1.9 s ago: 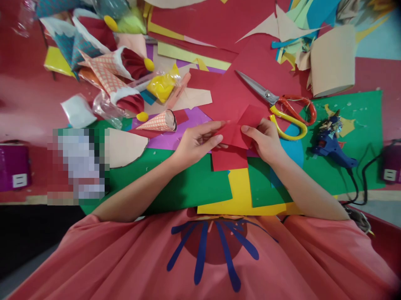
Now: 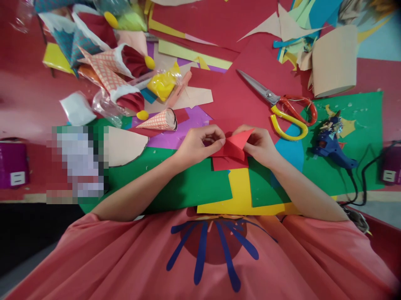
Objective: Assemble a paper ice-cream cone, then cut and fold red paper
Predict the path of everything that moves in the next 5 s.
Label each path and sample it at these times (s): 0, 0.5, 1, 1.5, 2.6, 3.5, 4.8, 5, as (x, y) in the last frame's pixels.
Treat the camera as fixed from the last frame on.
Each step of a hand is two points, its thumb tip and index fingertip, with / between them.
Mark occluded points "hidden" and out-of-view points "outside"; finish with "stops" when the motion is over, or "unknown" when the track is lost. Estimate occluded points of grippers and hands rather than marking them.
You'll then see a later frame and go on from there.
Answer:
small red folded paper: (236, 144) (230, 146) (237, 135) (231, 142) (235, 132) (237, 138) (232, 136) (232, 136)
left hand: (227, 141)/(222, 143) (233, 141)/(223, 143) (234, 141)/(224, 140) (230, 138)/(225, 137) (230, 138)/(229, 133) (228, 137)/(230, 131) (217, 134)/(226, 130) (217, 134)/(226, 129)
right hand: (232, 141)/(233, 144) (230, 139)/(229, 138) (229, 134)/(233, 136) (228, 139)/(231, 135) (230, 136)/(234, 124) (234, 134)/(230, 127) (237, 130)/(234, 128) (238, 129)/(238, 129)

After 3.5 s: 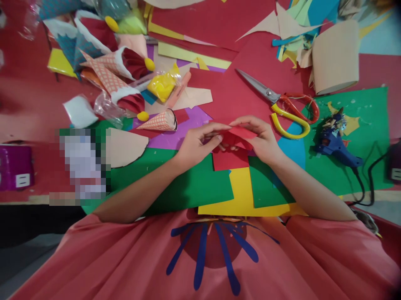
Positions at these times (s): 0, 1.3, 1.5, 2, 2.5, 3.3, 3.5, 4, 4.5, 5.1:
left hand: (228, 136)/(230, 131) (217, 134)/(226, 129) (217, 133)/(226, 129) (224, 140)/(227, 130) (227, 138)/(227, 139) (219, 132)/(215, 142) (220, 134)/(217, 144) (222, 133)/(225, 134) (217, 131)/(222, 132) (219, 137)/(227, 137)
right hand: (234, 133)/(230, 126) (236, 129)/(234, 127) (237, 128)/(238, 128) (237, 129)/(237, 131) (235, 134)/(233, 136) (241, 125)/(241, 129) (237, 128)/(238, 132) (244, 125)/(239, 122) (249, 124)/(246, 130) (233, 137)/(231, 135)

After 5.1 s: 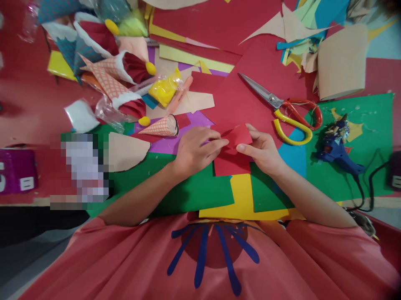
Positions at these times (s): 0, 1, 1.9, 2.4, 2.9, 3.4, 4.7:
small red folded paper: (237, 138) (238, 141) (232, 149) (231, 139) (232, 145) stops
left hand: (221, 144)/(228, 144) (227, 152)/(228, 151) (217, 142)/(225, 143) (216, 138)/(222, 138) (220, 141)/(225, 142) (221, 143)/(223, 145) (224, 143)/(224, 142)
right hand: (235, 146)/(233, 143) (230, 150)/(229, 148) (240, 150)/(226, 135) (240, 142)/(237, 112) (237, 147)/(225, 140) (239, 145)/(234, 142) (233, 146)/(235, 146)

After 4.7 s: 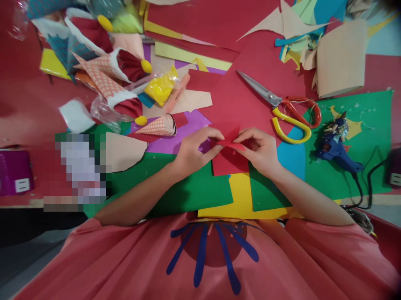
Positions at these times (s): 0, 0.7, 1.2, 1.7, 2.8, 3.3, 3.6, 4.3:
left hand: (222, 143)/(222, 141) (224, 142)/(216, 137) (224, 144)/(218, 152) (227, 146)/(217, 153) (226, 143)/(217, 153) (225, 142)/(216, 150) (226, 140)/(223, 148) (226, 141)/(219, 145)
right hand: (232, 145)/(233, 145) (230, 145)/(243, 133) (233, 140)/(234, 141) (231, 142)/(234, 144) (229, 147)/(230, 138) (230, 146)/(233, 150) (234, 143)/(235, 148) (231, 142)/(238, 148)

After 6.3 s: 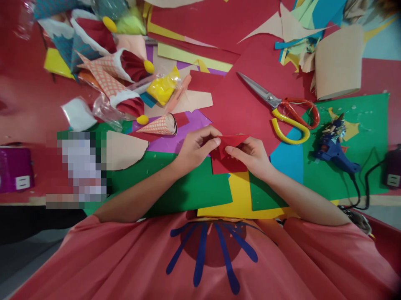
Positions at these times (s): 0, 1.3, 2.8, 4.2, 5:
left hand: (220, 139)/(219, 144) (226, 149)/(219, 156) (222, 141)/(220, 144) (225, 145)/(229, 142) (218, 147)/(231, 152)
right hand: (224, 149)/(225, 147) (227, 145)/(235, 148) (233, 142)/(236, 156) (232, 144)/(230, 153) (233, 142)/(230, 155)

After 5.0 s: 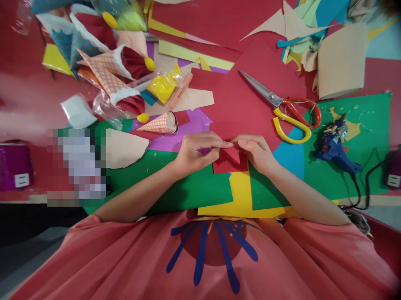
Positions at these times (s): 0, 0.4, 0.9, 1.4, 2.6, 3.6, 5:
small red folded paper: (232, 148) (230, 145) (227, 145) (233, 149) (197, 100) stops
red paper square: (231, 164) (231, 164) (231, 164) (231, 164) (231, 164) (227, 158) (226, 153)
left hand: (219, 146)/(232, 151) (223, 137)/(220, 147) (221, 141)/(216, 152) (231, 142)/(222, 153) (202, 106)/(218, 113) (206, 161)/(220, 150) (218, 158)/(217, 150)
right hand: (234, 141)/(232, 154) (231, 142)/(234, 149) (229, 143)/(231, 151) (226, 154)/(230, 160) (259, 114)/(252, 120) (245, 171)/(232, 176) (230, 160)/(230, 162)

